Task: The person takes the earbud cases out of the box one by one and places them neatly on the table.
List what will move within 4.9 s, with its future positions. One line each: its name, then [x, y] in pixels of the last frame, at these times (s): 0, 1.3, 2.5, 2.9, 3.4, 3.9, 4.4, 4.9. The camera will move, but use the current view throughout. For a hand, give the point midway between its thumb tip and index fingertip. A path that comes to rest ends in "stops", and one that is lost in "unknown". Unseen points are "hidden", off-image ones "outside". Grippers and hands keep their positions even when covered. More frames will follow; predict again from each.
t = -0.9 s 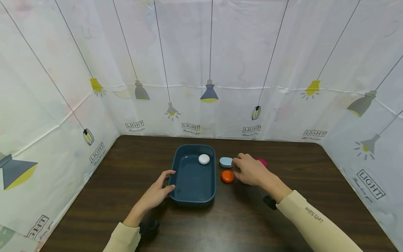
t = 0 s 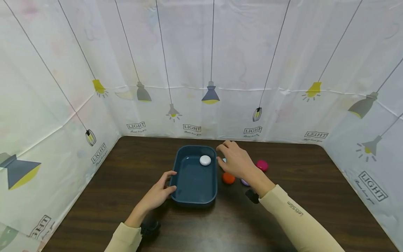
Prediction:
white round earbud case: [205, 160] [205, 160] hidden hidden [197, 167] [196, 170] [196, 171] [198, 173]
right hand: [222, 154] [201, 156] [199, 161] [200, 164] [200, 167] [198, 171] [199, 173] [201, 175]

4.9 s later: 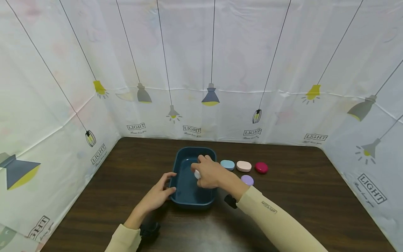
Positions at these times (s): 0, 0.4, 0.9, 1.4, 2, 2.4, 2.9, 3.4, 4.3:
white round earbud case: [198, 174] [202, 174] [213, 172] [224, 169] [239, 167] [248, 167] [258, 171] [262, 178] [261, 181]
right hand: [201, 176] [204, 175] [216, 174] [227, 169] [241, 168] [250, 168] [259, 172] [262, 179] [262, 181]

